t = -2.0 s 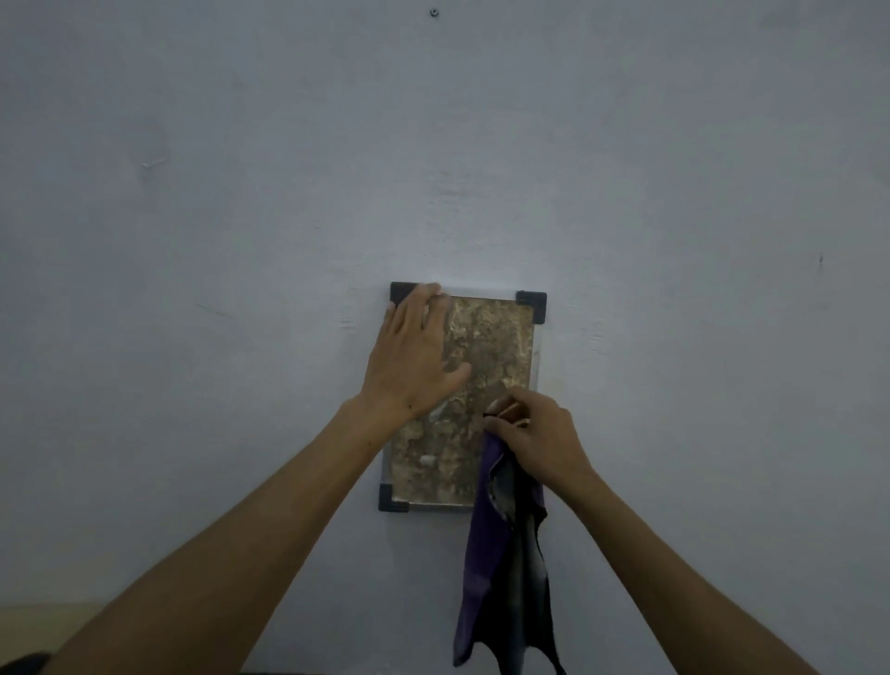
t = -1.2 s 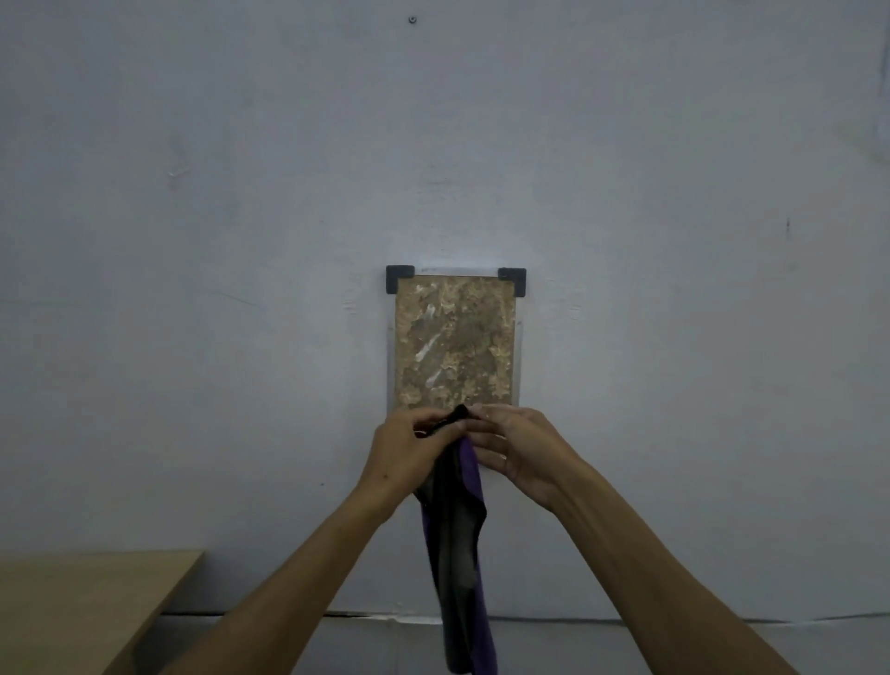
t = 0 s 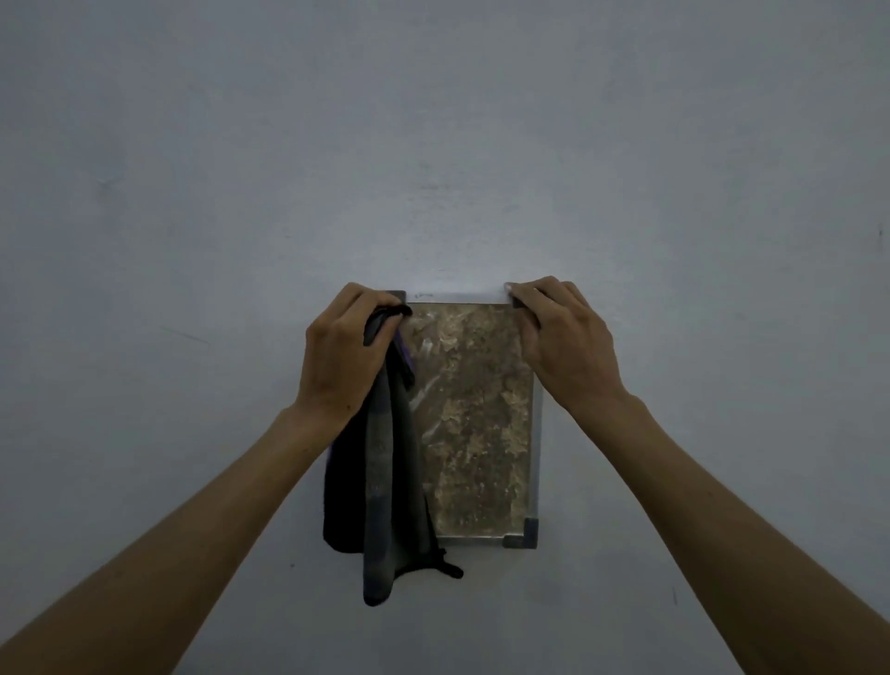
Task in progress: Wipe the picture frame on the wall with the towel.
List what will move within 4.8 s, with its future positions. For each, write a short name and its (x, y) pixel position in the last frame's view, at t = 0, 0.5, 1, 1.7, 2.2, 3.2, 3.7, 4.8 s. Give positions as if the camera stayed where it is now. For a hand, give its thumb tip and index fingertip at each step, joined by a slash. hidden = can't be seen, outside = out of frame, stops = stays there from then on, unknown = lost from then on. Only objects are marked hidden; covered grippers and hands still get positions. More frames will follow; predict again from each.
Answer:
purple and gray towel: (381, 459) (372, 443) (394, 481) (422, 484) (433, 460) (407, 448) (368, 482) (423, 498)
left hand: (397, 316)/(396, 305) (387, 288)/(384, 282) (413, 337)/(412, 326) (438, 333)/(434, 327) (440, 306)/(436, 304) (409, 301)/(410, 298) (406, 345)/(408, 335) (432, 351)/(427, 340)
right hand: (519, 305)/(514, 286) (522, 306)/(514, 287) (527, 309)/(515, 287) (529, 313)/(514, 289) (530, 316)/(515, 287) (529, 320)/(516, 287) stops

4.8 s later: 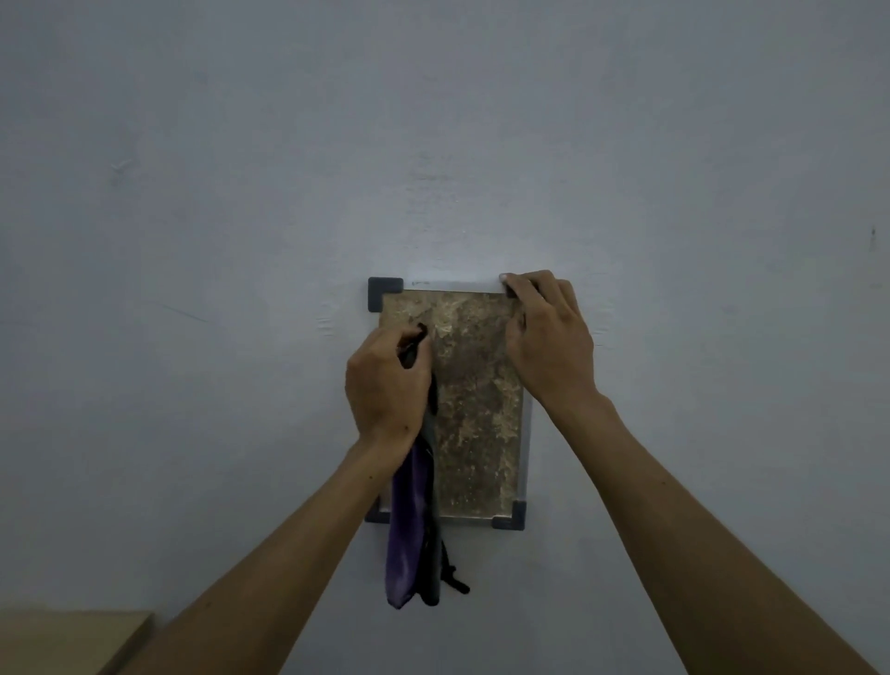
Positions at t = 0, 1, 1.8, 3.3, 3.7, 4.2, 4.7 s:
purple and gray towel: (414, 476) (440, 464) (406, 500) (425, 464) (422, 484) (437, 482) (423, 481)
left hand: (427, 336)/(423, 326) (451, 324)/(449, 321) (452, 373)/(451, 369) (450, 322)/(448, 321) (452, 349)/(449, 350) (471, 340)/(465, 347) (453, 341)/(446, 347)

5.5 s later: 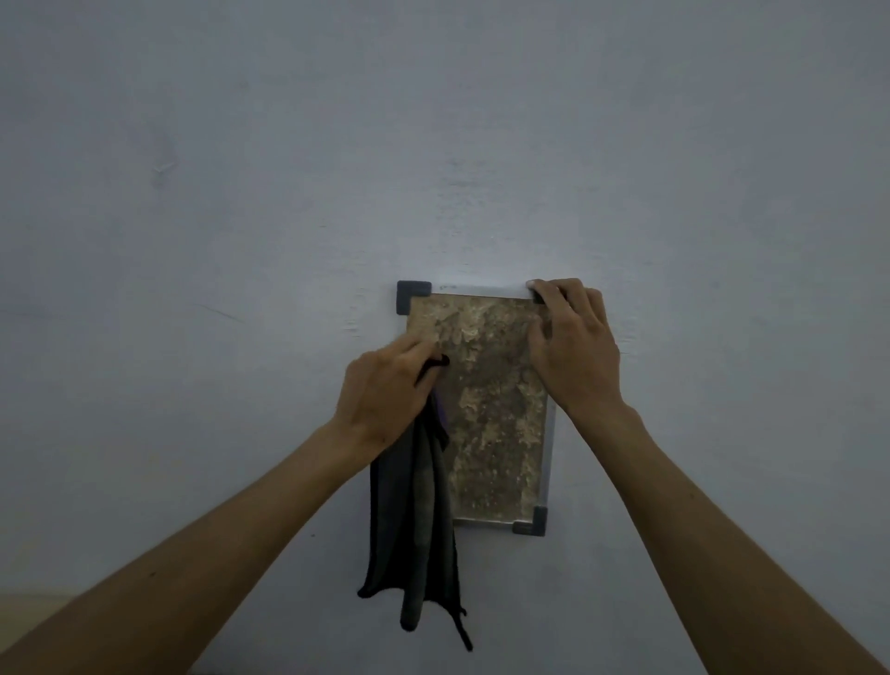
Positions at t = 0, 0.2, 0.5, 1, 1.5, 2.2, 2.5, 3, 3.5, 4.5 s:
purple and gray towel: (410, 494) (395, 488) (388, 481) (399, 509) (407, 500) (418, 480) (417, 484) (434, 493) (438, 500) (432, 495)
left hand: (440, 362)/(434, 360) (426, 358)/(421, 355) (413, 350)/(408, 349) (433, 383)/(421, 387) (433, 369)/(423, 377) (436, 345)/(429, 352) (440, 349)/(433, 356) (455, 353)/(446, 361) (462, 365)/(451, 374) (465, 357)/(458, 362)

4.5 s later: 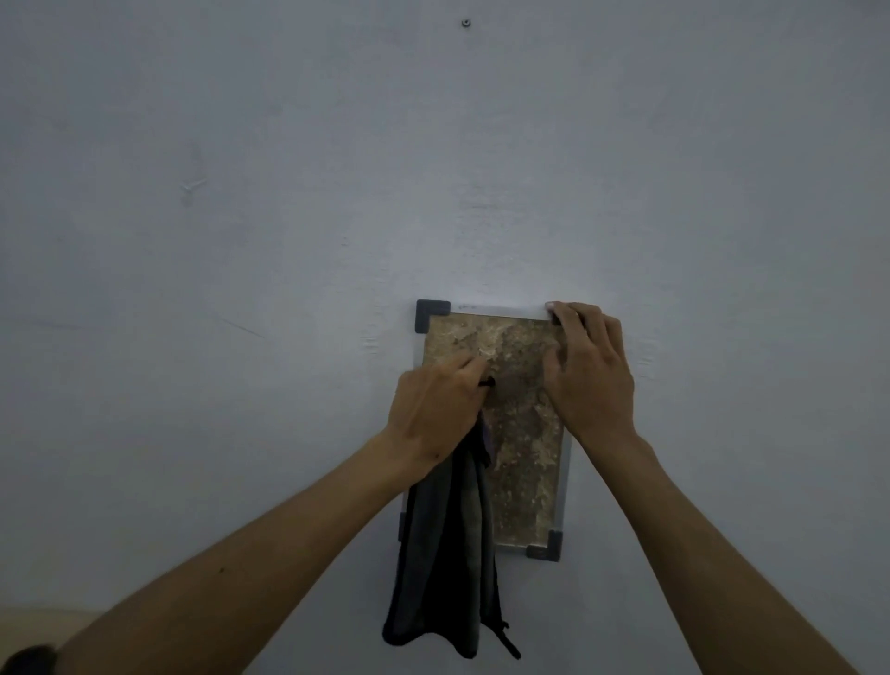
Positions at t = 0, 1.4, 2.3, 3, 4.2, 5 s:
purple and gray towel: (449, 518) (454, 513) (460, 512) (485, 552) (424, 554) (388, 566)
left hand: (484, 377)/(476, 382) (483, 375)/(474, 381) (483, 372)/(475, 376) (503, 427)/(492, 435) (447, 427)/(440, 429) (438, 457)/(440, 451)

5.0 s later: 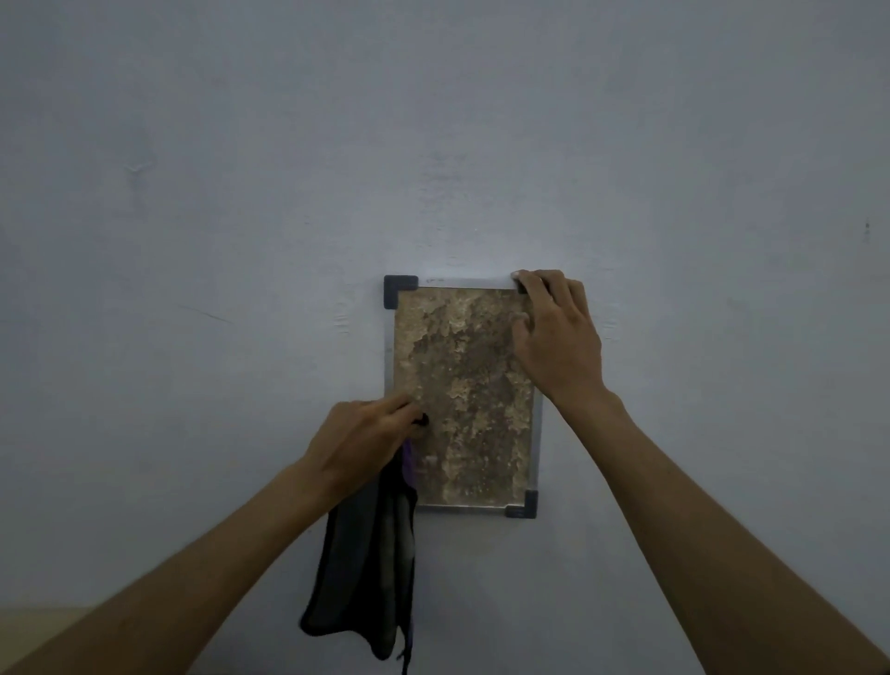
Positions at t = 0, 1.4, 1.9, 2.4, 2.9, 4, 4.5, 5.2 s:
purple and gray towel: (371, 534) (402, 563) (414, 583) (441, 564) (433, 556) (442, 546) (466, 600) (453, 579)
left hand: (415, 429)/(416, 423) (406, 449)/(402, 453) (408, 466)/(406, 466) (420, 451)/(418, 446) (417, 435)/(413, 431) (444, 414)/(440, 410) (465, 490)/(467, 476) (452, 473)/(448, 467)

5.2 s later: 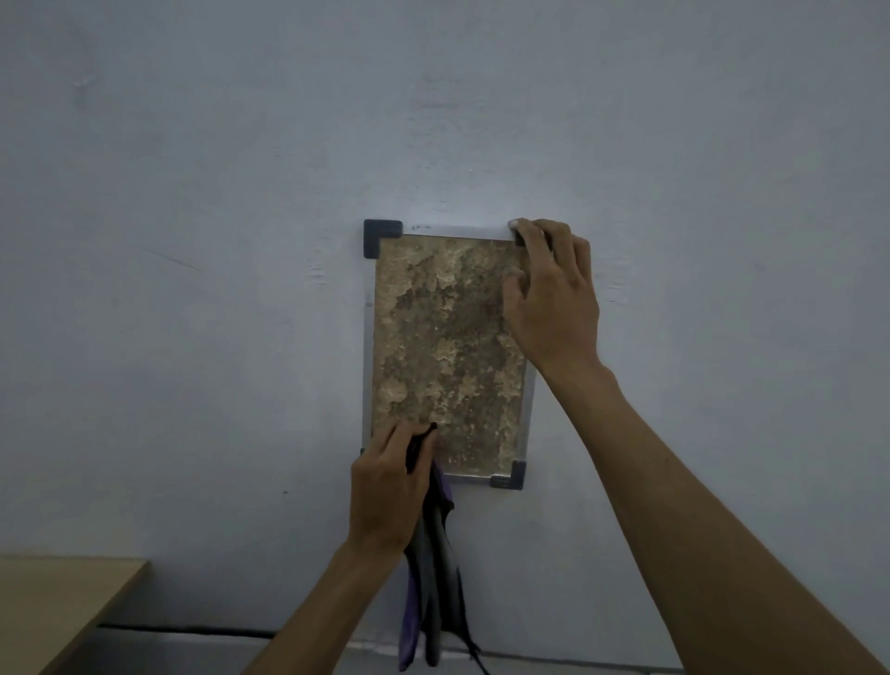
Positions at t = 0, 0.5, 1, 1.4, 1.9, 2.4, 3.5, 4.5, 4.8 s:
purple and gray towel: (428, 550) (384, 564) (403, 567) (390, 582) (416, 582) (445, 590) (463, 574) (444, 598) (470, 525)
left hand: (434, 440)/(430, 434) (379, 446)/(376, 442) (392, 463)/(389, 464) (379, 462)/(378, 464) (418, 471)/(416, 484) (448, 472)/(448, 482) (464, 469)/(459, 475) (449, 492)/(447, 493) (474, 398)/(471, 400)

